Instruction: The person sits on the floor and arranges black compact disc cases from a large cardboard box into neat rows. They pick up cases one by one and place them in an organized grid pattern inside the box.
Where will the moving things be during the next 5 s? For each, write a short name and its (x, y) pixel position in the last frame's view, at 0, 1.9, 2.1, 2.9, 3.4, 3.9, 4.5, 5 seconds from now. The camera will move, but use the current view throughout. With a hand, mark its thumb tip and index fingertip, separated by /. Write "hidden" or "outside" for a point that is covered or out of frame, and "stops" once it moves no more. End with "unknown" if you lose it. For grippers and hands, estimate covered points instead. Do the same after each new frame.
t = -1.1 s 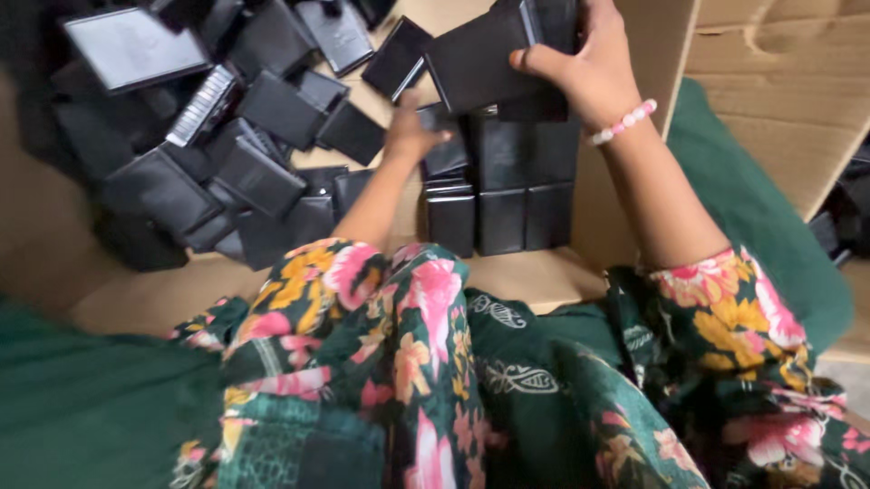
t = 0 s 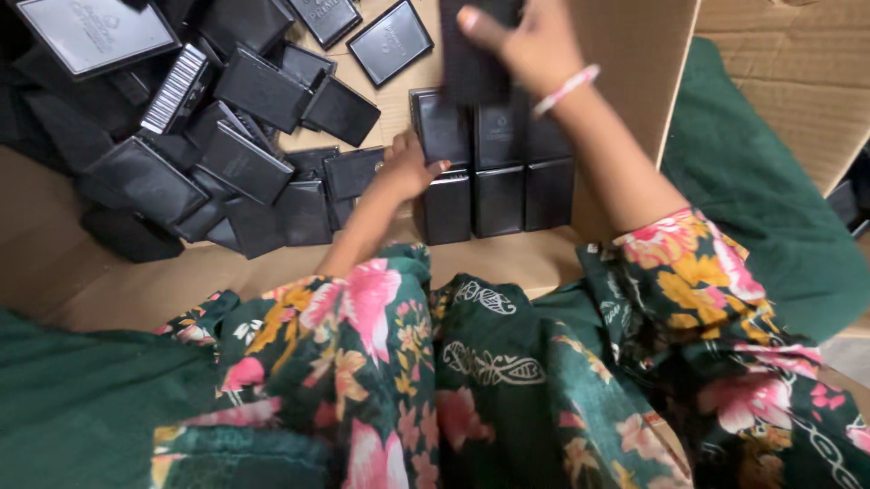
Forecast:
bunch of black cases: (478, 49) hidden (497, 5) (497, 58) (509, 51) hidden hidden hidden
black plastic case: (390, 43) (456, 44) (445, 47) (415, 56) (450, 31) (530, 43) (524, 33) hidden
left hand: (446, 164)/(408, 123) (456, 50)/(434, 33) (436, 56)/(412, 35) (415, 60)/(391, 42) (450, 32)/(425, 14) (537, 62)/(519, 26) outside outside

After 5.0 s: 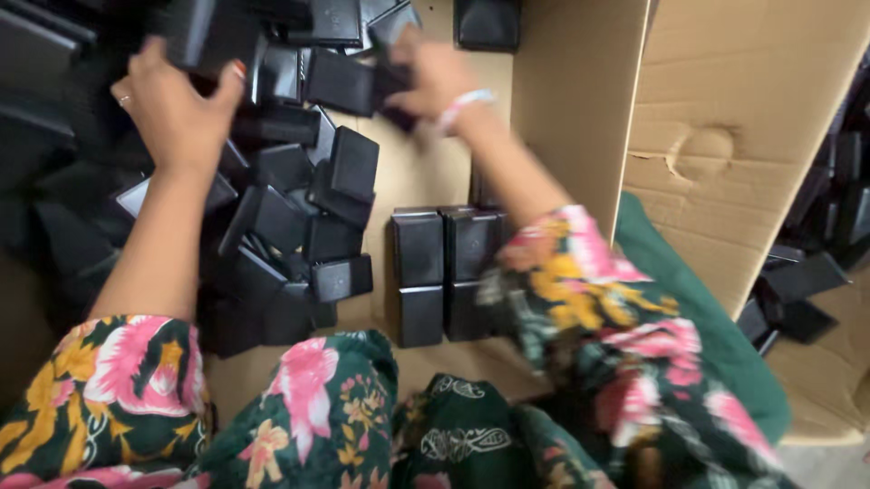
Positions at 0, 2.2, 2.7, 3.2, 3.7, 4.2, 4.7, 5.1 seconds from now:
stack of black cases: (487, 23) hidden hidden (469, 21) (466, 73) (465, 171) hidden hidden
stack of black cases: (397, 92) (459, 95) (441, 166) (433, 166) (433, 166) hidden hidden hidden
black plastic case: hidden hidden (416, 102) (341, 80) stops
black plastic case: hidden hidden hidden (411, 105) (363, 132) (421, 169) (462, 172) (460, 176)
left hand: (235, 82)/(191, 50) (457, 181)/(434, 174) (418, 136)/(417, 84) (446, 127)/(430, 70) (391, 119)/(366, 114) (436, 135)/(409, 143) (485, 174)/(426, 139) (398, 154)/(386, 130)
right hand: (392, 103)/(401, 51) (478, 105)/(480, 68) (455, 165)/(459, 114) (467, 62)/outside (439, 66)/(476, 12) (491, 158)/(501, 101) (552, 193)/(569, 128) (422, 124)/(413, 77)

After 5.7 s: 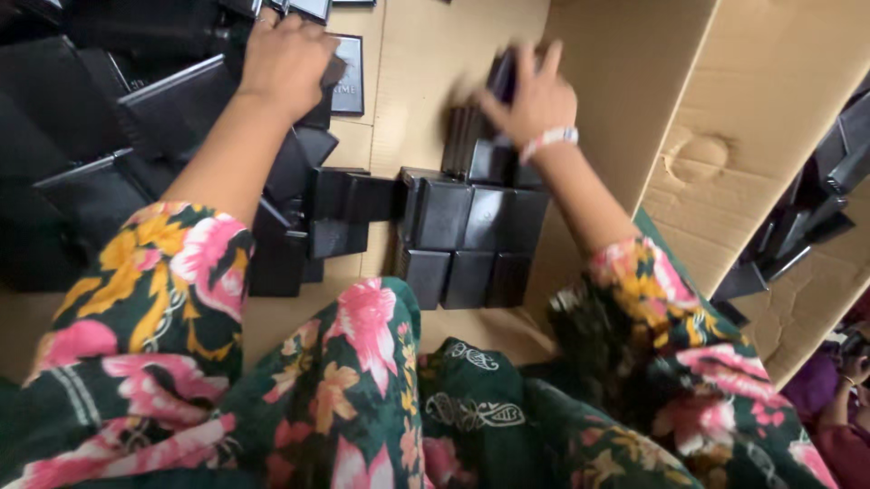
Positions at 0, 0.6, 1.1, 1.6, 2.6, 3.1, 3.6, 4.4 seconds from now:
black plastic case: (347, 75) (347, 75) (360, 126) (439, 141) hidden hidden hidden hidden
stack of black cases: hidden outside outside (524, 10) (516, 50) hidden hidden hidden
left hand: (328, 77)/(336, 37) (421, 142)/(389, 122) (359, 144)/(348, 95) (439, 128)/(440, 64) (423, 156)/(385, 103) (332, 125)/(330, 96) (387, 84)/(381, 73) (429, 138)/(389, 84)
right hand: (464, 96)/(507, 40) (474, 99)/(488, 61) (380, 28)/outside (498, 54)/outside (503, 71)/(550, 26) unknown

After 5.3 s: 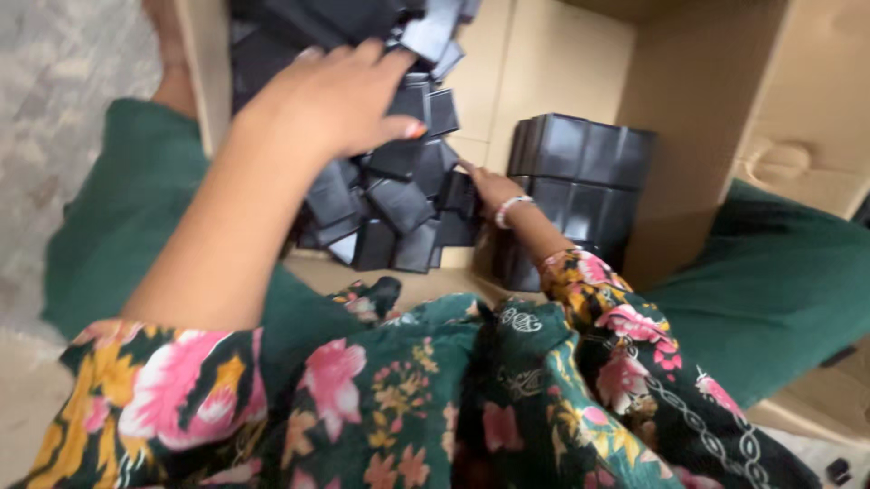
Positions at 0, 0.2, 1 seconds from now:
black plastic case: (459, 193) (460, 209) (420, 152)
left hand: (407, 139)/(386, 68) (440, 114)/(420, 37) (456, 87)/(436, 36)
right hand: (465, 203)/(446, 155) (459, 229)/(456, 178) (382, 166)/(431, 114)

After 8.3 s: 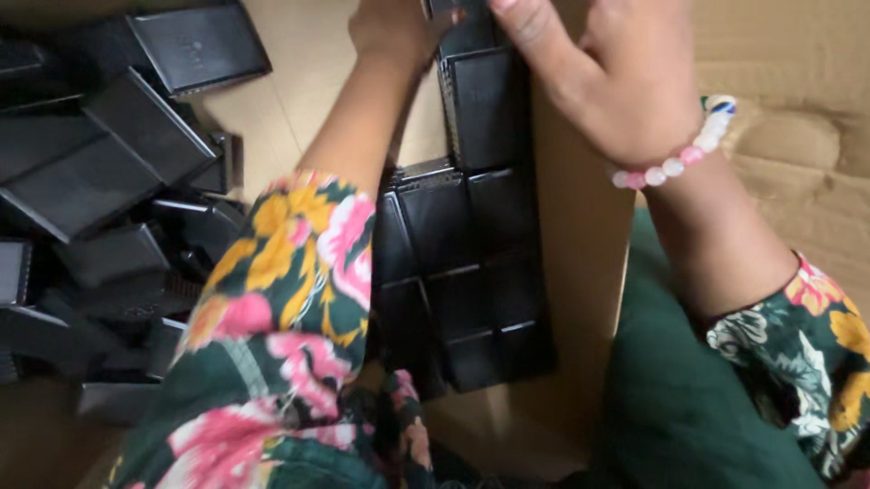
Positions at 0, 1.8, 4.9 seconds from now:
bunch of black cases: (201, 46) (392, 3) hidden
left hand: (452, 10)/(415, 11) (293, 5)/outside (175, 101)/(94, 3)
right hand: (511, 11)/(525, 19) (448, 82)/outside unknown

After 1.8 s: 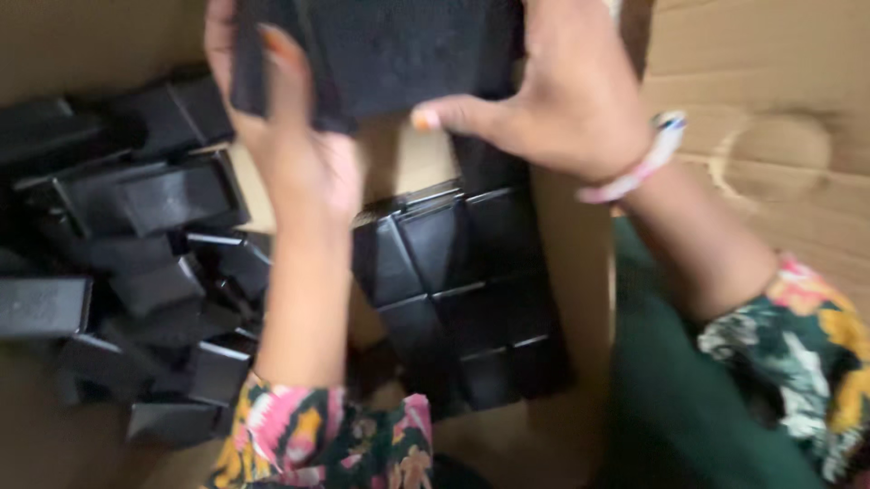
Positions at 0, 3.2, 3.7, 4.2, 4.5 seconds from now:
bunch of black cases: hidden hidden (85, 135) (96, 116) (419, 41)
left hand: (296, 65)/(236, 16) (212, 150)/(145, 76) (105, 183)/(59, 116) (146, 136)/(70, 78) (421, 25)/(404, 15)

